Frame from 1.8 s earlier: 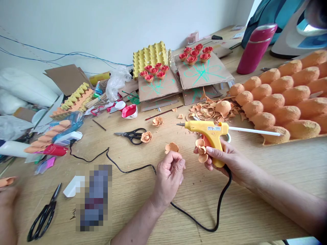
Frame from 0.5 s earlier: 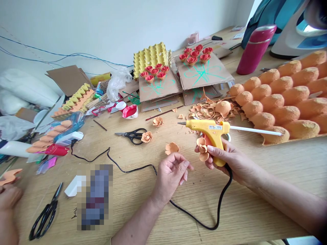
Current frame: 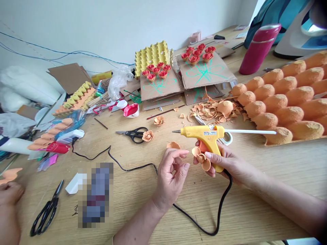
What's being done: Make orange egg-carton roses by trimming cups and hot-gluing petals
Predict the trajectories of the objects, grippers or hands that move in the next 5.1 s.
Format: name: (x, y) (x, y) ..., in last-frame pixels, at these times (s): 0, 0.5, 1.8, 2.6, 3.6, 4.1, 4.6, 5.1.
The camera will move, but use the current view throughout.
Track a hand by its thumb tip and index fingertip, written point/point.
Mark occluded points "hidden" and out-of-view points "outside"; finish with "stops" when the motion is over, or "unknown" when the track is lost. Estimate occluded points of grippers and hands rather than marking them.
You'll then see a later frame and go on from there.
yellow hot glue gun: (207, 137) (202, 143) (205, 141) (204, 142) (201, 144) (209, 138) (215, 142) (208, 152)
orange egg-carton rosebud: (201, 158) (198, 167) (192, 166) (191, 165) (190, 165) (186, 157) (175, 149) (172, 149)
left hand: (187, 163)/(189, 155) (196, 170)/(194, 164) (188, 171)/(194, 164) (187, 170)/(190, 162) (187, 170)/(191, 161) (186, 162)/(187, 155) (176, 153)/(175, 148) (172, 151)/(169, 147)
right hand: (203, 153)/(200, 152) (200, 162)/(200, 164) (196, 167)/(195, 157) (194, 168)/(194, 159) (193, 167)/(193, 159) (202, 152)/(199, 151) (218, 150)/(203, 156) (210, 160)/(201, 168)

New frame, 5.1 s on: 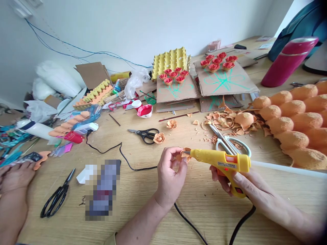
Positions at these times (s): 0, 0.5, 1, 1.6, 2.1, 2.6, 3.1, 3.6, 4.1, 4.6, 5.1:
yellow hot glue gun: (226, 164) (224, 165) (223, 167) (224, 167) (222, 167) (229, 157) (241, 150) (273, 130) (236, 143) (234, 145) (239, 141)
orange egg-carton rosebud: (185, 154) (185, 155) (185, 155) (185, 155) (185, 155) (186, 155) (189, 156) (191, 157) (205, 174) stops
left hand: (185, 157)/(182, 152) (184, 158)/(183, 152) (183, 158)/(183, 152) (184, 158)/(183, 152) (183, 157)/(182, 151) (189, 158)/(184, 154) (192, 162)/(188, 157) (190, 163)/(189, 159) (200, 176)/(204, 176) (202, 178)/(206, 177) (202, 177)/(207, 177)
right hand: (229, 174)/(216, 180) (227, 177)/(216, 181) (227, 178)/(221, 185) (225, 178)/(223, 187) (225, 182)/(221, 184) (231, 162)/(215, 179) (250, 147)/(233, 168) (281, 134)/(253, 141) (222, 158)/(221, 154) (221, 156)/(222, 155) (231, 149)/(227, 148)

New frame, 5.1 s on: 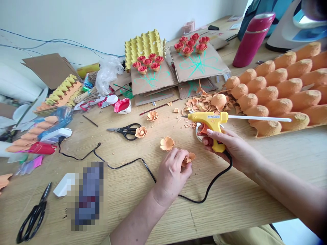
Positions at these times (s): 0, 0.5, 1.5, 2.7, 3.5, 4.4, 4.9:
yellow hot glue gun: (212, 122) (210, 124) (210, 124) (198, 136) (198, 136) (200, 135) (205, 133)
left hand: (185, 162)/(189, 162) (186, 162)/(189, 161) (185, 162)/(188, 163) (191, 160)/(189, 156) (186, 161)/(189, 157) (189, 160)/(187, 156) (189, 160)/(189, 154)
right hand: (205, 131)/(203, 131) (203, 134)/(201, 135) (204, 134)/(201, 135) (189, 156)/(191, 146) (188, 162)/(190, 149) (190, 156)/(191, 147) (192, 153)/(193, 149)

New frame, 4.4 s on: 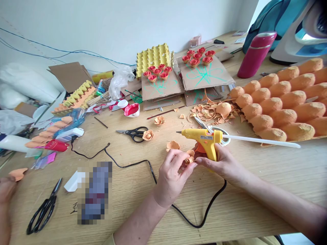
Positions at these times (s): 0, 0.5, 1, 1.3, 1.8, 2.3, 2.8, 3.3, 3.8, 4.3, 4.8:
yellow hot glue gun: (205, 140) (210, 138) (211, 137) (210, 137) (207, 140) (202, 141) (206, 138) (217, 130) (210, 135) (210, 135) (212, 133)
orange egg-carton rosebud: (190, 158) (192, 158) (193, 158) (194, 159) (195, 164) (191, 161) (190, 160) (191, 162) (191, 164) (191, 163) (194, 162)
right hand: (195, 159)/(196, 151) (198, 156)/(199, 153) (199, 153)/(199, 151) (198, 154)/(199, 153) (198, 157)/(197, 158) (196, 160)/(195, 155) (198, 154)/(197, 151) (206, 143)/(206, 144) (201, 146)/(201, 149) (201, 145)/(199, 149) (210, 139)/(202, 145)

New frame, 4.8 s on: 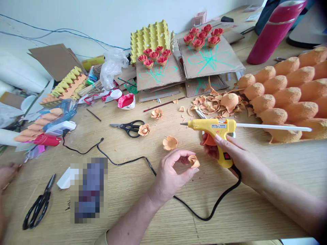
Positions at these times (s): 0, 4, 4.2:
yellow hot glue gun: (217, 130) (204, 149) (206, 149)
orange egg-carton rosebud: (194, 161) (213, 194) (217, 197)
left hand: (197, 168)/(195, 158) (220, 210)/(219, 187) (223, 218)/(221, 192)

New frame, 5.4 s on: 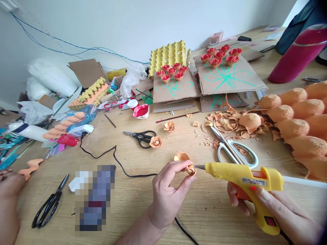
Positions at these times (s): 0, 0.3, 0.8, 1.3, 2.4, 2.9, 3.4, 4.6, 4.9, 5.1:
yellow hot glue gun: (247, 182) (251, 182) (251, 184) (252, 186) (253, 191) (254, 192) (248, 183) (241, 180) stops
orange egg-carton rosebud: (191, 169) (193, 171) (193, 172) (193, 172) (193, 173) (193, 172) (192, 172) (215, 196) stops
left hand: (192, 175)/(191, 164) (194, 177)/(193, 166) (195, 177)/(194, 166) (195, 178)/(192, 167) (195, 178)/(193, 169) (197, 179)/(193, 169) (195, 179)/(191, 165) (219, 201)/(215, 195) (218, 201)/(219, 192) (218, 201)/(221, 194)

